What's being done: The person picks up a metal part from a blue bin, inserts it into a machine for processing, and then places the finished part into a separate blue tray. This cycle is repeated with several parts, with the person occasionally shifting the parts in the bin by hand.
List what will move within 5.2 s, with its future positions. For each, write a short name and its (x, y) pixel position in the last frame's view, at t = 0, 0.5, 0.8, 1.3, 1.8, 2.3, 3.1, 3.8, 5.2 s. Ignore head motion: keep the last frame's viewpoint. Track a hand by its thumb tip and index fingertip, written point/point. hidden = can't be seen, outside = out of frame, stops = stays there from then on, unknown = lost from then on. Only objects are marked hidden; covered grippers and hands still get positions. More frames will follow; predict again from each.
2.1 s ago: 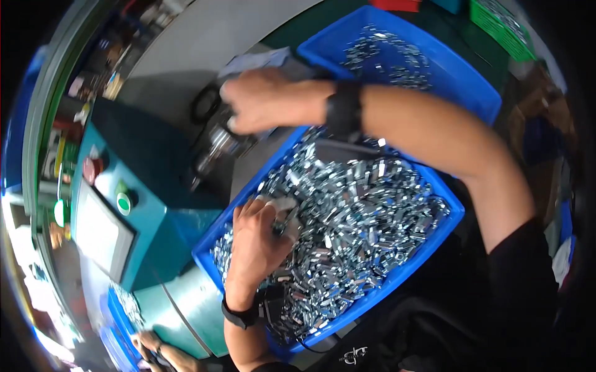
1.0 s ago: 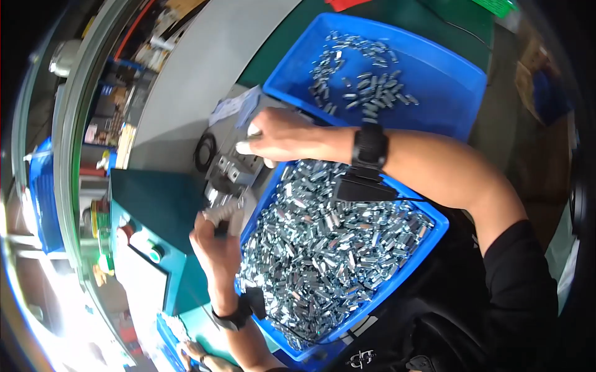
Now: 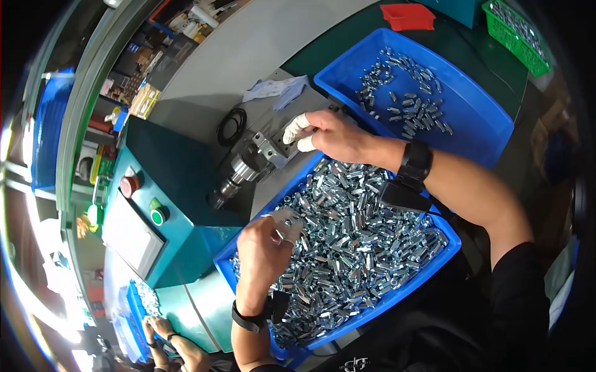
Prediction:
small silver metal part: hidden hidden (293, 216) (284, 223) (275, 222) (277, 221) (278, 219) (271, 218) (282, 213)
left hand: (288, 229)/(278, 218) (300, 237)/(291, 228) (293, 233)/(282, 225) (286, 237)/(274, 222) (276, 234)/(266, 221) (269, 239)/(265, 226) (266, 241)/(265, 227) (269, 226)/(262, 219) (283, 224)/(275, 215)
right hand: (296, 146)/(289, 143) (295, 189)/(284, 180) (293, 195)/(283, 185) (290, 190)/(288, 178) (287, 191)/(290, 181) (288, 189)/(290, 182) (283, 190)/(285, 182) (285, 189)/(288, 184) (315, 91)/(328, 78)

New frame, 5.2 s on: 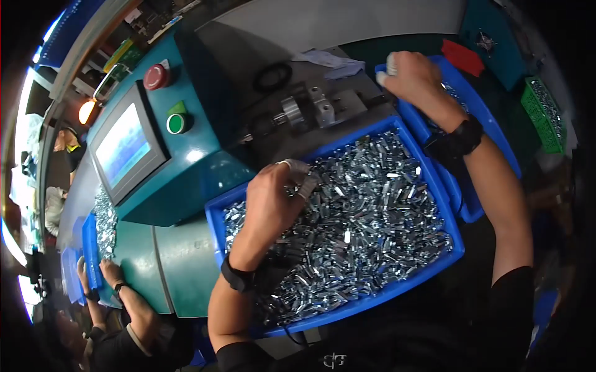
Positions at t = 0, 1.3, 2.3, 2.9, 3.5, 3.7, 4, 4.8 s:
small silver metal part: (312, 173) (313, 101) hidden hidden hidden hidden hidden hidden
small silver metal part: hidden hidden hidden hidden (312, 165) (310, 164) (324, 180) (311, 90)
left hand: (309, 184)/(304, 172) (293, 106)/(292, 96) (323, 233)/(312, 219) (319, 216)/(317, 206) (308, 169)/(311, 157) (311, 173)/(311, 159) (323, 186)/(321, 173) (293, 104)/(289, 97)
right hand: (381, 77)/(396, 72) (340, 111)/(340, 105) (327, 148)/(317, 142) (331, 144)/(317, 133) (316, 99)/(322, 89) (310, 97)/(318, 85) (404, 80)/(416, 84) (335, 114)/(341, 117)

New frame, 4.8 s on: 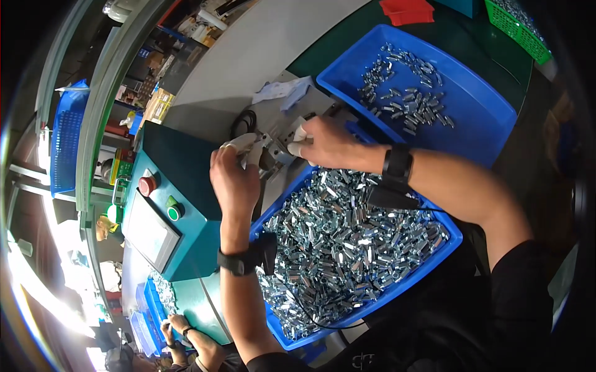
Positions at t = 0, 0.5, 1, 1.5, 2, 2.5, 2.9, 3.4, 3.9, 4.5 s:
small silver metal part: (260, 139) (270, 148) hidden hidden hidden hidden hidden hidden hidden hidden
small silver metal part: hidden hidden hidden hidden hidden (298, 217) (296, 216) (290, 206) (268, 140) (272, 147)
left hand: (250, 160)/(244, 156) (255, 160)/(255, 149) (298, 229)/(289, 216) (307, 231)/(294, 213) (299, 224)/(293, 212) (299, 224)/(288, 220) (297, 220)/(288, 216) (287, 214)/(282, 208) (257, 160)/(254, 152) (259, 163)/(256, 155)
right hand: (290, 149)/(301, 146) (292, 152)/(297, 147) (293, 172)/(287, 177) (287, 182)/(281, 187) (280, 163)/(268, 164) (267, 146)/(269, 139) (263, 143)/(263, 136) (354, 89)/(371, 88) (302, 154)/(305, 145) (304, 157)/(304, 149)

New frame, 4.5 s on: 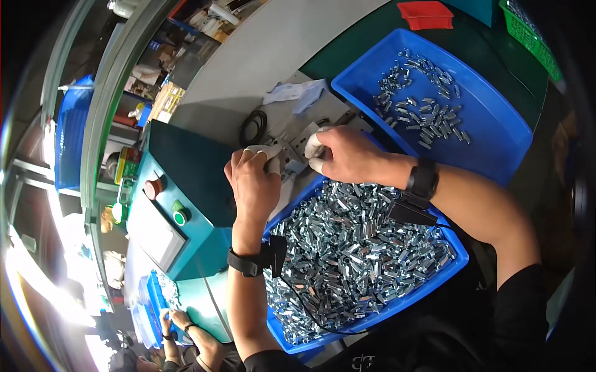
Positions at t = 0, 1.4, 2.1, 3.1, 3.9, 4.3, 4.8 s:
small silver metal part: hidden hidden hidden (304, 208) (283, 147) (281, 150) hidden
sliding metal fixture block: (305, 140) (305, 144) (301, 144) (316, 132) (305, 141) (305, 138) (310, 136)
left hand: (267, 168)/(265, 159) (322, 251)/(313, 237) (325, 242)/(319, 232) (304, 226)/(299, 214) (272, 168)/(269, 161) (263, 165)/(263, 157) (303, 247)/(296, 230)
right hand: (314, 164)/(314, 156) (309, 197)/(295, 190) (309, 190)/(291, 180) (331, 94)/(337, 79) (306, 149)/(314, 147) (307, 157)/(311, 151) (308, 188)/(291, 178)

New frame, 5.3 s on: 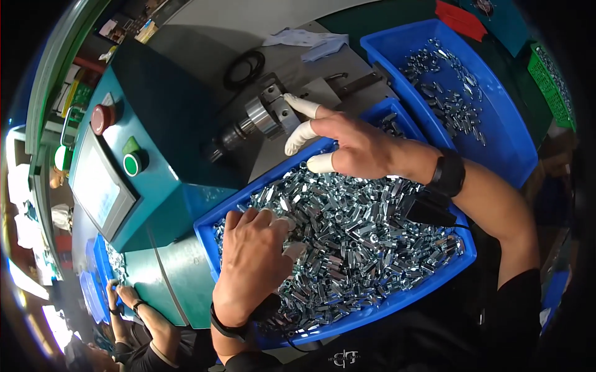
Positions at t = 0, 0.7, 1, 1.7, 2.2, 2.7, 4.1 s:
small silver metal part: hidden hidden (294, 196) (280, 181) (279, 174) (288, 93) hidden
sliding metal fixture block: (319, 95) (318, 93) (324, 92) (339, 91) (339, 91) (328, 83) (323, 91)
left hand: (297, 247)/(290, 231) (284, 241)/(291, 223) (278, 205)/(281, 190) (277, 194)/(267, 186) (271, 183)/(264, 173) (263, 106)/(262, 93) (325, 243)/(318, 229)
right hand: (314, 163)/(294, 148) (313, 145)/(293, 130) (285, 99)/(275, 74) (375, 60)/(387, 61) (328, 59)/(333, 74) (320, 103)/(319, 101) (313, 154)/(298, 149)

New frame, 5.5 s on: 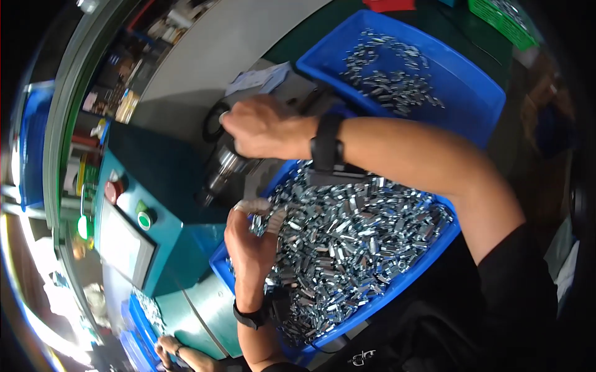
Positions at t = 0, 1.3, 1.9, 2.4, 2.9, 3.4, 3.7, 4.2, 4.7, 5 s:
small silver metal part: (277, 206) (248, 133) (252, 135) hidden hidden hidden hidden hidden hidden hidden
small silver metal part: hidden hidden hidden hidden hidden hidden hidden (285, 217) (272, 208) (272, 202)
left hand: (281, 215)/(267, 211) (231, 154)/(229, 147) (243, 149)/(244, 135) (250, 147)/(252, 135) (267, 195)/(256, 182) (302, 248)/(292, 237) (297, 252)/(290, 241) (282, 235)/(276, 221) (275, 222)/(265, 209) (272, 215)/(264, 206)
right hand: (241, 138)/(245, 126) (298, 113)/(307, 107) (291, 126)/(296, 121) (271, 118)/(273, 117) (278, 160)/(268, 152) (282, 183)/(268, 174) (280, 177)/(270, 171) (262, 149)/(253, 142) (252, 140)/(249, 126) (257, 120)/(265, 110)

